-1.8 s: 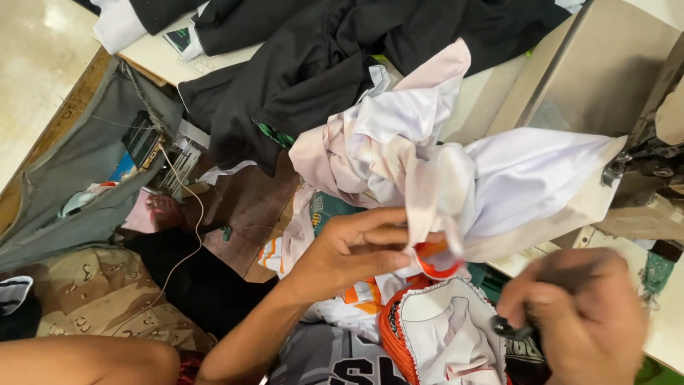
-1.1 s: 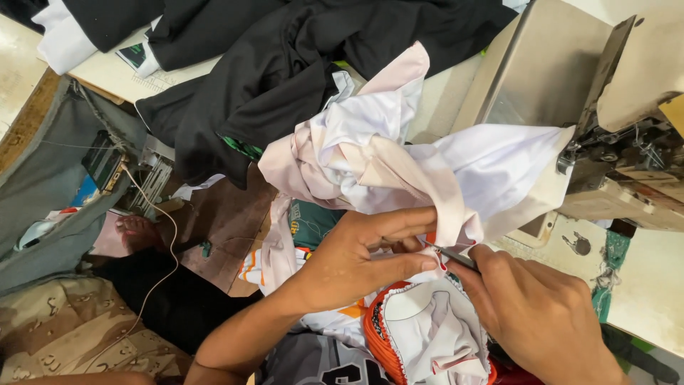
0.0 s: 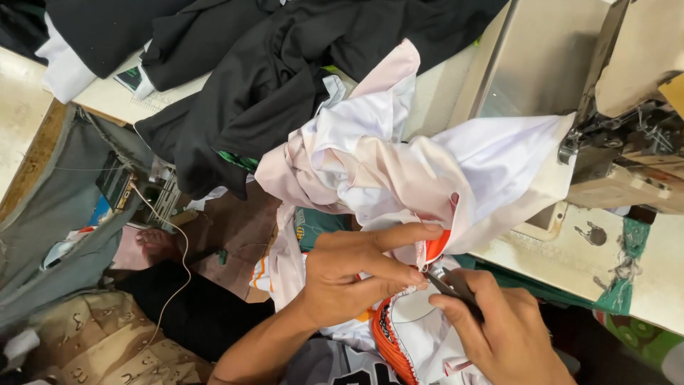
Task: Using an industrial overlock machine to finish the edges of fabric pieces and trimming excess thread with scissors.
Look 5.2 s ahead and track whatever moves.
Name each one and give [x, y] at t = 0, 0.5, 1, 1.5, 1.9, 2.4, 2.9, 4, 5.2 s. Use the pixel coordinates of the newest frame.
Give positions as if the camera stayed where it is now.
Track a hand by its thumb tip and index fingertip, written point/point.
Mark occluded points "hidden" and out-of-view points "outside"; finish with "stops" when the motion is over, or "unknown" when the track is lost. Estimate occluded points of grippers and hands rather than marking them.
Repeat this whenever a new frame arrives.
black-handled scissors: [462, 293] [444, 288] [444, 297] [432, 278] [474, 289] [422, 229] [369, 234] [396, 273] [434, 293]
white and pink printed jersey: [406, 166] [402, 168] [399, 165] [399, 163] [394, 169] [366, 160] [333, 167] [359, 164] [398, 160]
left hand: [413, 275]/[416, 277] [414, 277]/[418, 283] [410, 277]/[413, 284] [390, 279]/[392, 281] [369, 172]/[347, 164] [303, 208]/[301, 206] [295, 230]/[295, 227] [317, 241]/[321, 239] [375, 277]/[381, 269]
right hand: [442, 304]/[452, 278] [429, 296]/[440, 274] [423, 304]/[439, 287] [430, 286]/[429, 270] [456, 283]/[444, 299] [394, 242]/[415, 229] [350, 250]/[376, 234] [377, 263]/[393, 282] [405, 299]/[435, 289]

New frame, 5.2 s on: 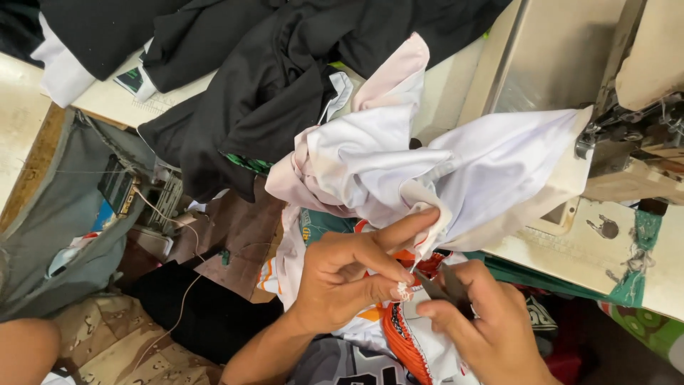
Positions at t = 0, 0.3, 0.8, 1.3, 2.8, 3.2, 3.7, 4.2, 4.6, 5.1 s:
black-handled scissors: [454, 297] [437, 279] [469, 299] [502, 293] [649, 221] stops
white and pink printed jersey: [422, 166] [425, 162] [419, 159] [425, 164] [367, 65] [401, 72] [384, 61] [380, 54] [383, 54] [369, 39]
pale pink fabric strip with red edge: hidden hidden hidden hidden [370, 269] [370, 269] [416, 217] [421, 222] [447, 226] [481, 244]
left hand: [402, 288]/[408, 278] [413, 296]/[417, 290] [431, 220]/[441, 184] [398, 218]/[417, 217] [578, 96]/[580, 92] [611, 173]/[603, 161] [607, 113]/[619, 86] [598, 107]/[611, 95] [611, 116]/[619, 72] [624, 48]/[630, 2]
right hand: [425, 303]/[454, 293] [430, 288]/[435, 268] [494, 290]/[471, 279] [517, 291]/[500, 276] [555, 226]/[575, 209] [522, 254]/[513, 260] [524, 237]/[520, 240] [526, 236]/[515, 240] [550, 219]/[538, 226] [556, 215]/[545, 207]

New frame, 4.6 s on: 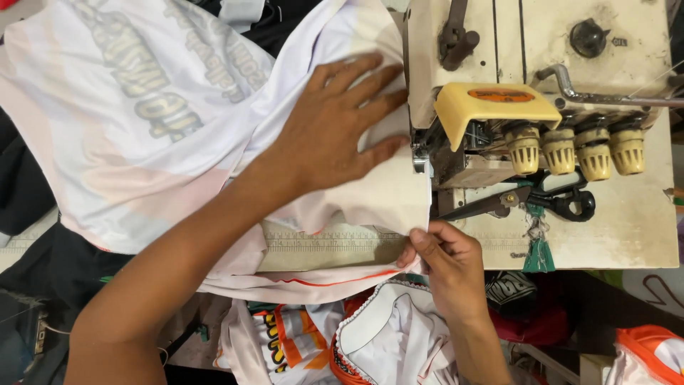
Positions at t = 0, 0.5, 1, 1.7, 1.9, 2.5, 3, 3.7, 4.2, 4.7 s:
white and pink printed jersey: [203, 134] [191, 121] [200, 129] [200, 129] [200, 129] [200, 129] [200, 129] [200, 129] [201, 128] [180, 134]
pale pink fabric strip with red edge: [299, 287] [339, 292] [407, 236] [375, 246] [381, 237] [412, 245] [410, 250] [404, 246] [390, 239] [373, 196]
left hand: [407, 138]/[407, 93] [402, 72]/[399, 26] [403, 293]/[390, 265] [339, 230]/[335, 240] [352, 222]/[342, 198] [413, 204]/[420, 189] [412, 214]/[416, 203] [408, 201]/[415, 186] [406, 186]/[409, 161] [359, 275]/[336, 275]
right hand: [414, 235]/[408, 243] [421, 227]/[414, 219] [404, 290]/[409, 261] [408, 242]/[418, 238] [400, 240]/[410, 242] [428, 213]/[428, 191] [426, 226]/[427, 206] [427, 212]/[426, 193] [416, 229]/[431, 218] [400, 249]/[390, 240]

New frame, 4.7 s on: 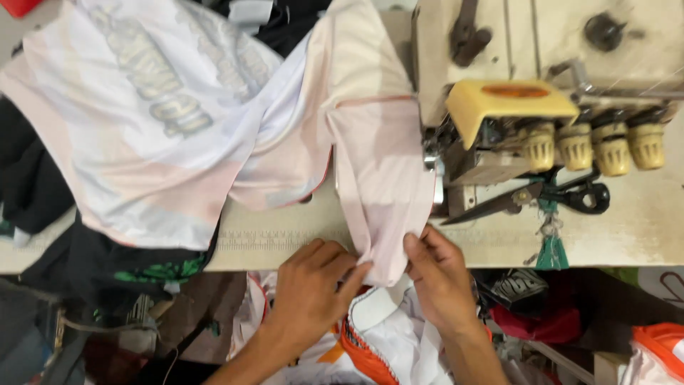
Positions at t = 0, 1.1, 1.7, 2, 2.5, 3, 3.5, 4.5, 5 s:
pale pink fabric strip with red edge: [385, 187] [386, 209] [375, 170] [383, 178] [372, 125] [375, 168] [364, 74] [371, 82] [371, 82]
pale pink fabric strip with red edge: hidden [251, 351] [251, 351] [251, 351] [251, 351] [277, 298] [297, 293] [379, 263] [404, 285]
left hand: [372, 265]/[348, 266] [417, 140]/[420, 105] [369, 65]/[325, 64] [360, 298]/[343, 305] [437, 211]/[424, 184] [413, 118]/[419, 84] [409, 128]/[403, 109] [393, 109]/[376, 107] [392, 256]/[399, 269]
right hand: [412, 240]/[401, 232] [419, 244]/[419, 246] [416, 239]/[421, 250] [433, 261]/[426, 249] [415, 272]/[418, 286] [415, 244]/[417, 256] [413, 243]/[409, 255] [447, 241]/[444, 236] [447, 242]/[417, 232]

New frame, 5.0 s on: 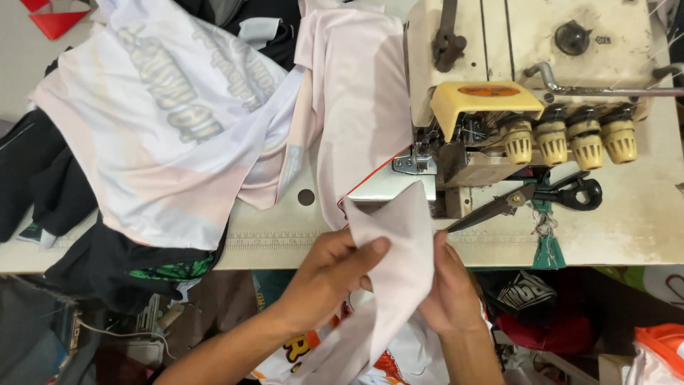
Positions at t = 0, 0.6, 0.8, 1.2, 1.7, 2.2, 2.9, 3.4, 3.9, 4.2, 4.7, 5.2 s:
pale pink fabric strip with red edge: [361, 102] [361, 102] [361, 102] [361, 102] [361, 102] [354, 53] [335, 47] stops
pale pink fabric strip with red edge: [393, 273] [357, 277] [362, 263] [373, 249] [379, 252] [373, 234] [373, 193] [378, 199] [381, 218] [377, 184] stops
left hand: [383, 249]/[391, 262] [418, 212]/[431, 197] [414, 200]/[424, 187] [413, 180]/[416, 166] [415, 187]/[412, 178] [409, 157]/[408, 126] [355, 317]/[327, 311] [373, 292]/[356, 295] [397, 158]/[406, 123] [393, 111]/[410, 78] [374, 69]/[378, 49] [407, 131]/[411, 103]
right hand: [437, 238]/[410, 230] [416, 224]/[446, 194] [424, 213]/[430, 190] [426, 185]/[437, 174] [420, 215]/[433, 206] [415, 229]/[415, 233] [392, 252]/[380, 257] [405, 268]/[395, 268] [409, 276]/[403, 289] [409, 260]/[401, 262] [410, 248]/[403, 247] [415, 240]/[411, 240]

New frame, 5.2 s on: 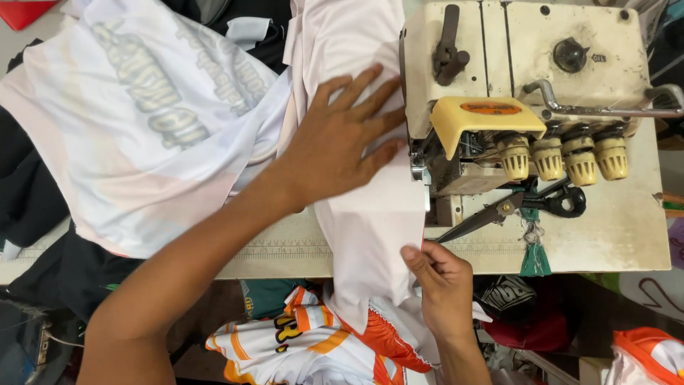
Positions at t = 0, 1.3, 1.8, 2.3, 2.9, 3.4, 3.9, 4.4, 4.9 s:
black-handled scissors: [506, 207] [506, 207] [516, 217] [434, 199] [424, 202] [400, 286] [344, 293] [350, 293] [352, 300]
pale pink fabric strip with red edge: [332, 59] [332, 59] [332, 59] [332, 59] [261, 133] [286, 124] [291, 144] [292, 151] [295, 145]
pale pink fabric strip with red edge: [369, 203] [359, 112] [303, 67] [176, 221] [215, 376] [274, 297] [282, 353] [275, 359] [289, 378]
left hand: [401, 143]/[405, 113] outside outside [22, 232]/[73, 227] outside [272, 282]/[262, 282] [276, 340]/[280, 271] [278, 352]/[279, 268] [285, 365]/[288, 262]
right hand: [406, 251]/[401, 251] [444, 228]/[447, 212] [491, 235]/[483, 231] [409, 214]/[433, 228] [414, 226]/[413, 219] [374, 297]/[382, 296] [328, 316]/[346, 299] [338, 316]/[352, 305] [331, 314]/[348, 298]

